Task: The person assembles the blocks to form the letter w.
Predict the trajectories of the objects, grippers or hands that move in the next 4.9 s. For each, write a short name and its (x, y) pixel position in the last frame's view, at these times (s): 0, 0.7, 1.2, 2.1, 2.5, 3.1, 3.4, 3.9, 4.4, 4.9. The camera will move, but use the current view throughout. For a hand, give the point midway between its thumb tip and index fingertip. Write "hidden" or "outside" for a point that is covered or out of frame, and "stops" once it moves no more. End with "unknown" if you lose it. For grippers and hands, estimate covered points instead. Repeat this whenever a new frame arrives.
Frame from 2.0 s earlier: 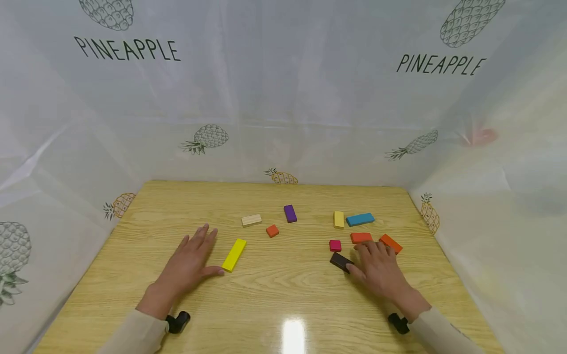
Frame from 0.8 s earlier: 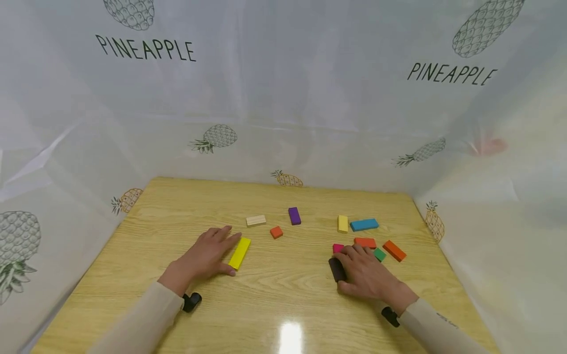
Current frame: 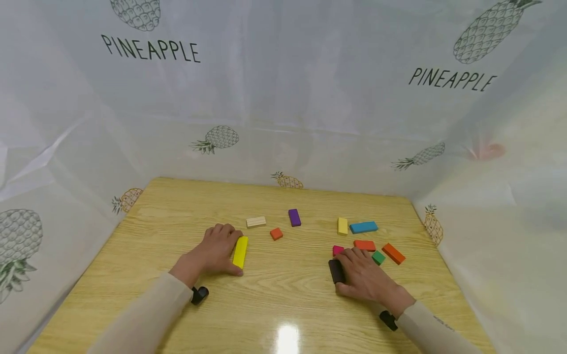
long yellow block: (240, 253) (247, 263) (250, 266) stops
black block: (337, 271) (337, 271) (338, 270) (332, 261) (307, 244) (263, 232) (253, 233) (248, 238) stops
left hand: (241, 257) (248, 270) (253, 270) (251, 275) (255, 276) stops
right hand: (339, 274) (341, 273) (341, 275) (336, 265) (310, 247) (265, 234) (254, 237) (249, 239) stops

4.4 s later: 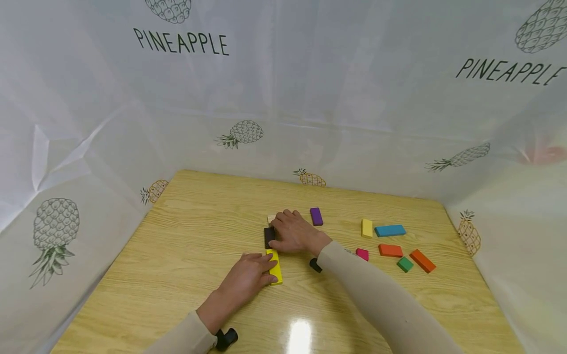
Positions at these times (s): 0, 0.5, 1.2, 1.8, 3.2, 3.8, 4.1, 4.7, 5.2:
small orange square block: hidden hidden hidden (297, 232) (301, 234) (305, 246) (301, 256) (293, 281) (290, 288)
left hand: (277, 275) (278, 275) (271, 261) (276, 260) (276, 261) unknown
right hand: (270, 237) (270, 238) (277, 236) (292, 233) (305, 238) (310, 249) (307, 259) (297, 284) (294, 292)

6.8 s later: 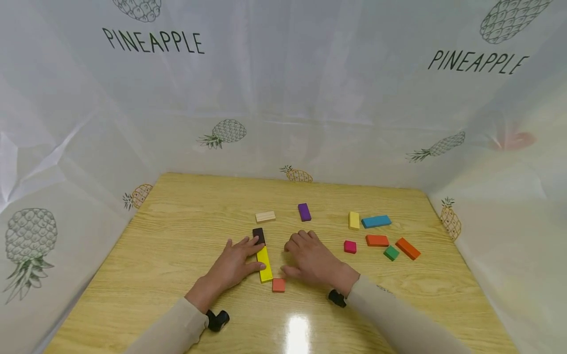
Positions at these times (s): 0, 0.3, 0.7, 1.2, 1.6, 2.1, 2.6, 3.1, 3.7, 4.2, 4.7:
natural wood block: (265, 216) (265, 216) (265, 216) (270, 216) (278, 213) (277, 213) (279, 214) (281, 213) (284, 226) (290, 245) (295, 265)
right hand: (284, 263) (282, 241) (270, 221) (277, 217) (283, 215) (280, 216) (281, 218) (285, 218) (290, 232) (295, 252) (301, 274)

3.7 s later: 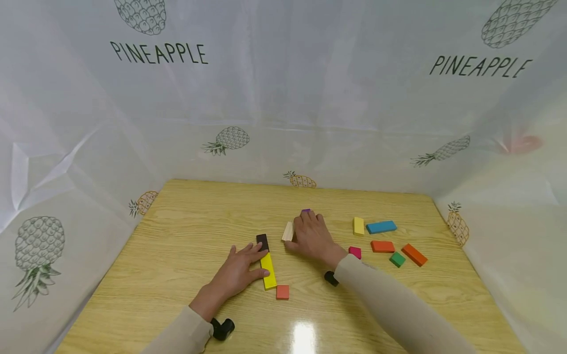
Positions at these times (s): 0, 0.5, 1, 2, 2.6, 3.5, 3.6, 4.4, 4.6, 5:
natural wood block: (288, 232) (294, 250) (299, 271) (297, 276) stops
right hand: (294, 238) (299, 258) (305, 280) (302, 285) (303, 277) (318, 226) (317, 223) (309, 218) (310, 220) (313, 222)

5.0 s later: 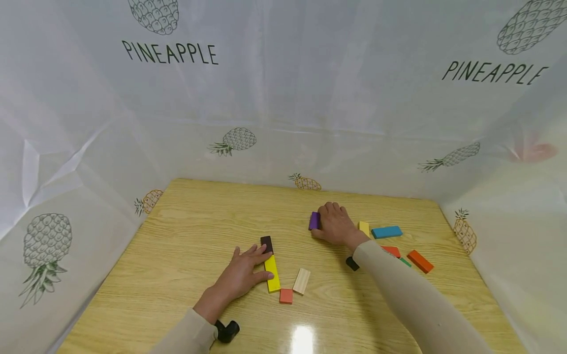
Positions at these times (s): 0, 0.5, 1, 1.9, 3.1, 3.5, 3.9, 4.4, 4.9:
purple block: (315, 220) (315, 222) (316, 226) (312, 250) (310, 259) stops
right hand: (318, 225) (320, 227) (322, 233) (317, 256) (314, 260) (314, 261) (314, 261) (313, 261) (326, 260)

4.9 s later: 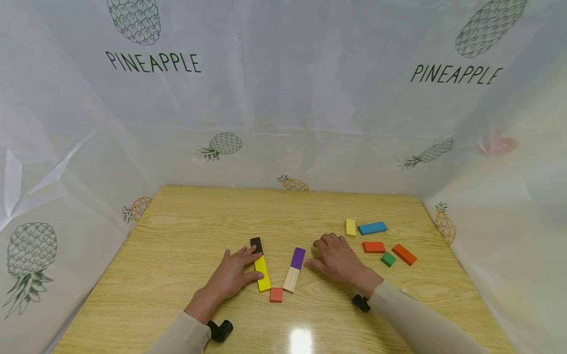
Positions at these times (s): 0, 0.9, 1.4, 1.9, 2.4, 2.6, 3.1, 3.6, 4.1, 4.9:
small magenta square block: (347, 253) (347, 253) (347, 253) (347, 252) (347, 252) (344, 251) (317, 246) (309, 244) stops
left hand: (262, 268) (294, 270) (300, 274) stops
right hand: (313, 257) (348, 258) (353, 259) (352, 258) (355, 255) (351, 255) (324, 250) (315, 247) stops

